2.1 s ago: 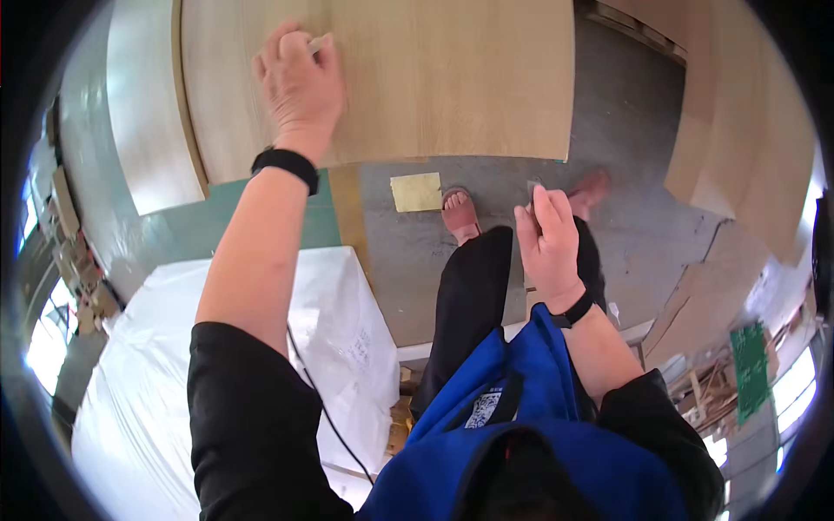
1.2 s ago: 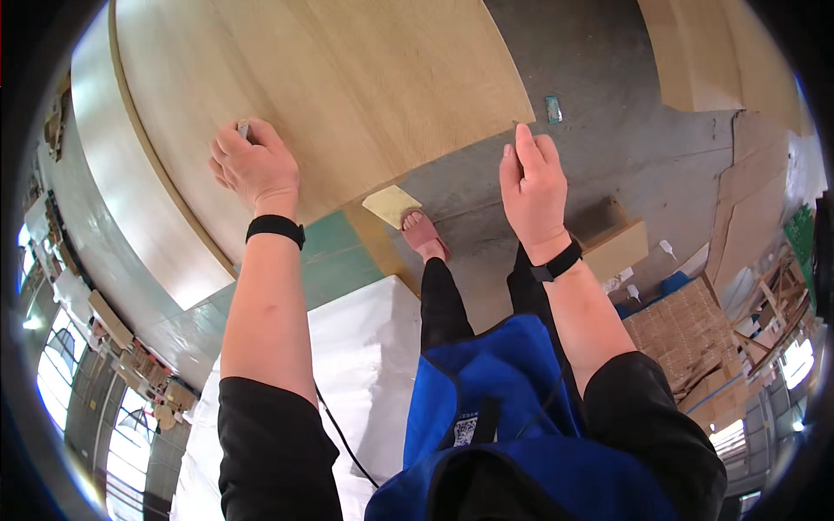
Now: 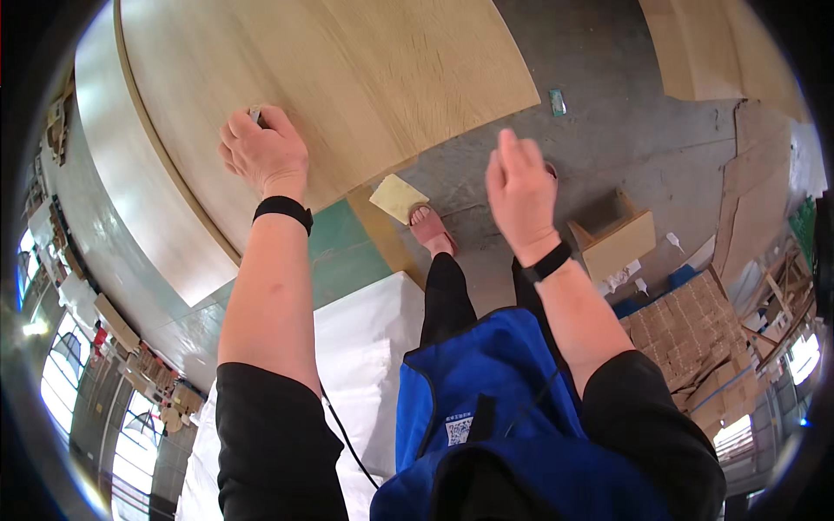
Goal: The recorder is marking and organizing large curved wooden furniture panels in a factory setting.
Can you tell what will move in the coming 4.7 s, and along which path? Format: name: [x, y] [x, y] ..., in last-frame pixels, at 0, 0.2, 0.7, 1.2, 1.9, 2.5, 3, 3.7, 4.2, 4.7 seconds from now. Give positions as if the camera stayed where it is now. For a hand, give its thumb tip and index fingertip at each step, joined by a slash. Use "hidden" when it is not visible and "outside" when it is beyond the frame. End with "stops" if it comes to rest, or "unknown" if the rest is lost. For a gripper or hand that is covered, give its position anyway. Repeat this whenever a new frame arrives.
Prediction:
right hand: [485, 165]/[487, 140] [509, 133]/[516, 107] [469, 165]/[470, 136] [473, 159]/[477, 134] [526, 130]/[535, 109] [470, 163]/[480, 133] [486, 146]/[493, 121] [502, 157]/[508, 133] [454, 165]/[454, 139] [412, 201]/[404, 177]

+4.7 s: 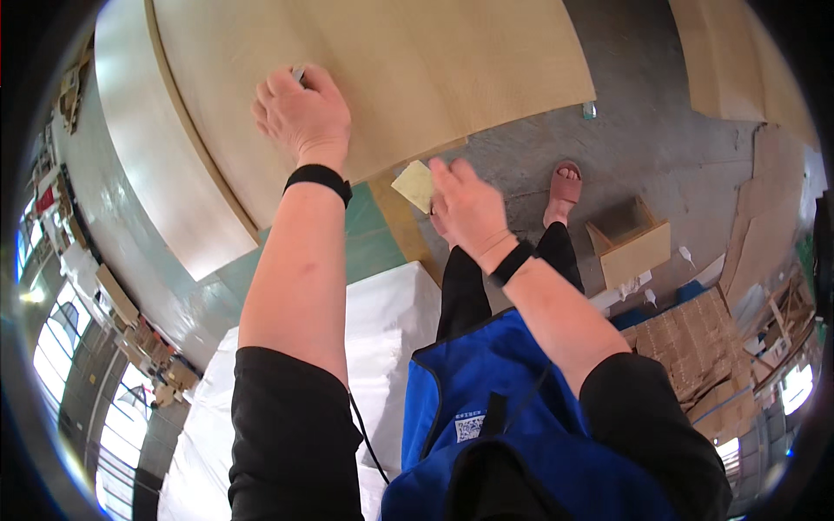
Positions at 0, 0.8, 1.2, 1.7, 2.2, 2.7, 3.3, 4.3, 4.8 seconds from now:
white stick-shaped marker: [298, 74] [479, 224] [553, 141] [547, 127] [493, 144] [477, 149] [476, 145] [513, 131] [499, 137]
small folded piece of sandpaper: hidden [518, 218] [607, 153] [577, 134] [515, 150] [498, 153] [503, 143] [540, 125] [519, 136]
left hand: [310, 71]/[294, 75] [429, 194]/[472, 166] [404, 167]/[339, 116] [370, 185]/[306, 112] stops
right hand: [450, 185]/[445, 159] [469, 232]/[493, 192] [561, 143]/[579, 119] [541, 123]/[566, 102] [492, 138]/[500, 127] [471, 144]/[480, 132] [463, 145]/[474, 125] [508, 122]/[518, 108] [497, 128]/[510, 108]

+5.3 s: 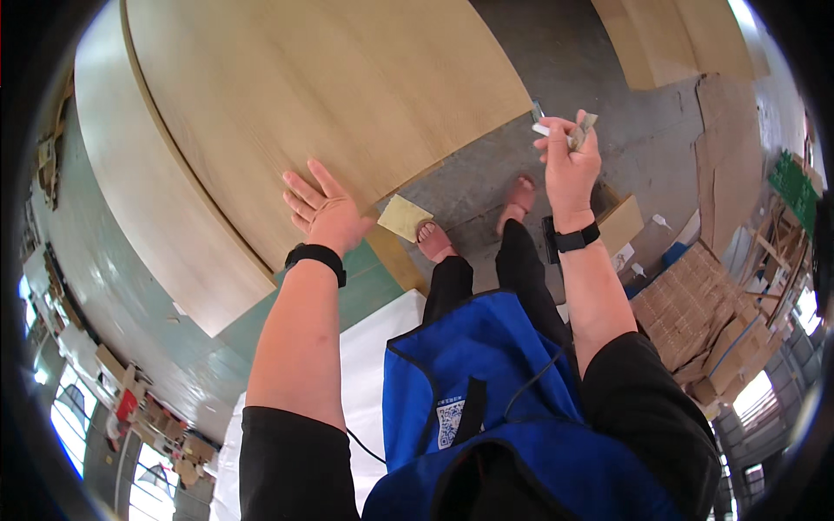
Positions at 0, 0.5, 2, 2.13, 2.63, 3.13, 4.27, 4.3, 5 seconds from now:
white stick-shaped marker: [550, 134] [543, 130] [443, 175] [460, 169] [439, 181] [445, 175] [419, 187] [408, 191] [402, 229]
small folded piece of sandpaper: [581, 130] [572, 132] [459, 176] [484, 173] [461, 185] [468, 178] [435, 186] [421, 195] [418, 230]
right hand: [554, 121]/[558, 114] [547, 121]/[558, 113] [444, 165]/[464, 153] [457, 162]/[476, 151] [435, 175]/[453, 162] [437, 172]/[453, 164] [415, 181]/[431, 170] [406, 187]/[422, 175] [396, 220]/[409, 208]

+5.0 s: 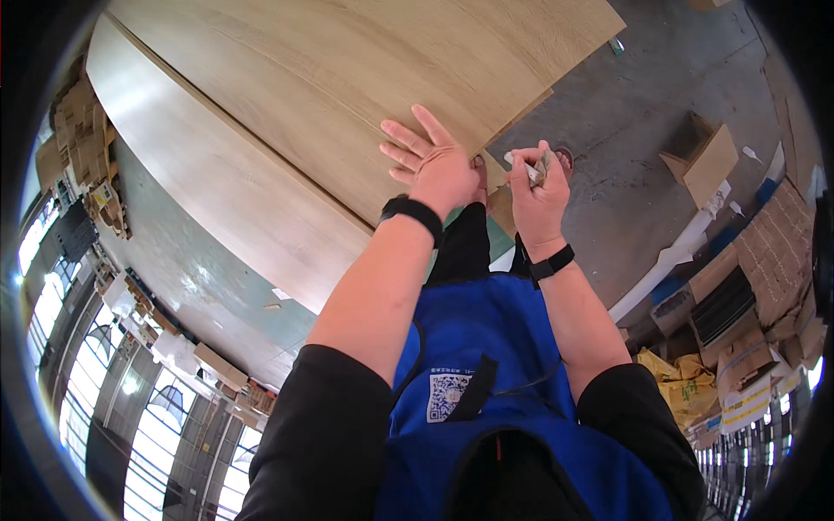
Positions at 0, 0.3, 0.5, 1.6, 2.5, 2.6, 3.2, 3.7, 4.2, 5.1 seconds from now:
white stick-shaped marker: [523, 167] [523, 153] [511, 146] [506, 162] [599, 77] [597, 75] [605, 75] [578, 100] [566, 114] [505, 51]
small folded piece of sandpaper: [541, 167] [538, 153] [524, 148] [524, 162] [631, 82] [627, 80] [629, 81] [599, 104] [583, 120] [601, 90]
left hand: [471, 176]/[411, 113] [425, 146]/[396, 89] [465, 98]/[402, 22] [471, 112]/[404, 25] [470, 115]/[404, 25] stops
right hand: [516, 158]/[527, 144] [512, 147]/[523, 131] [501, 140]/[512, 124] [501, 158]/[515, 140] [605, 67]/[606, 64] [599, 65]/[602, 63] [600, 66]/[603, 67] [573, 93]/[577, 93] [561, 106]/[574, 91] [591, 100]/[602, 84]

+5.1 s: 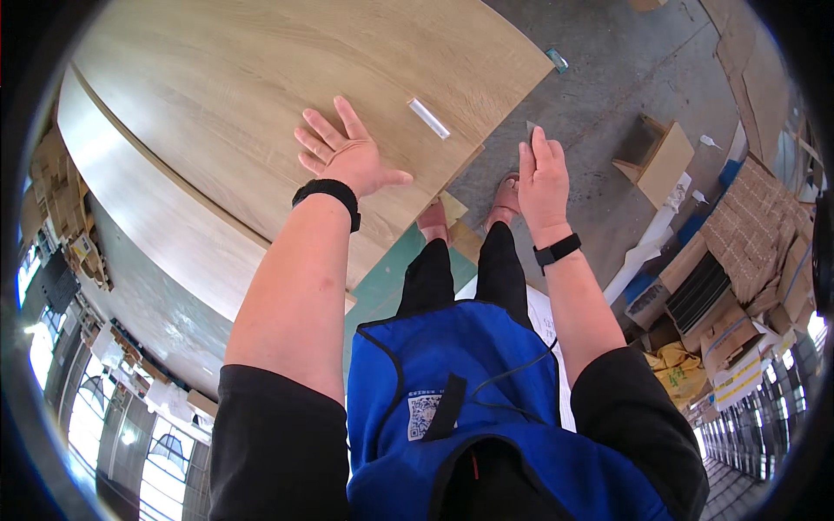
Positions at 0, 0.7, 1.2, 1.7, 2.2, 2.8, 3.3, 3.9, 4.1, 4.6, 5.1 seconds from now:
right hand: [521, 145]/[530, 127] [475, 167]/[479, 143] [498, 146]/[501, 120] [492, 154]/[495, 129] [456, 193]/[453, 173] [428, 247]/[417, 235] [512, 128]/[512, 104] [508, 169]/[505, 145] [521, 118]/[522, 94] [513, 135]/[512, 114] [502, 155]/[497, 135]

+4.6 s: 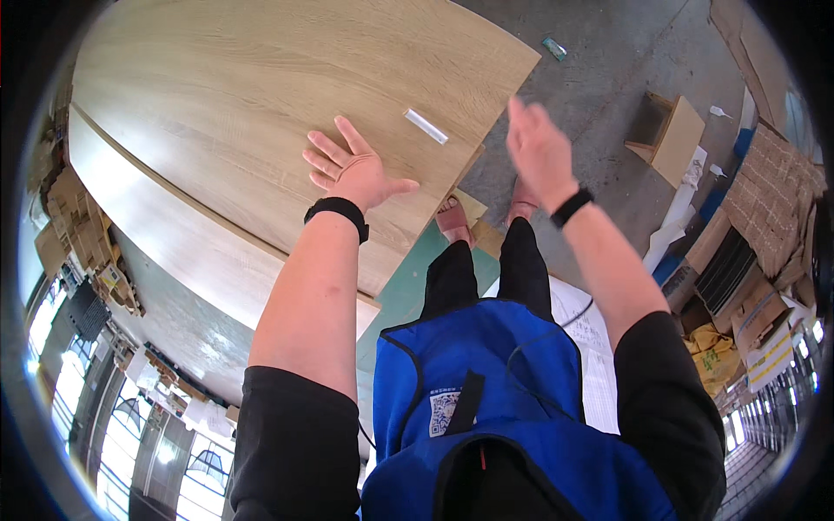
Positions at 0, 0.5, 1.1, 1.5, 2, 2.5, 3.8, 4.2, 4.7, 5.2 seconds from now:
right hand: [510, 131]/[506, 112] [502, 153]/[494, 134] [519, 121]/[509, 101] [520, 146]/[509, 125] [518, 134]/[507, 111] [494, 184]/[481, 171] [538, 150]/[523, 130] [498, 161]/[486, 141] [520, 116]/[524, 93] [508, 153]/[503, 129]

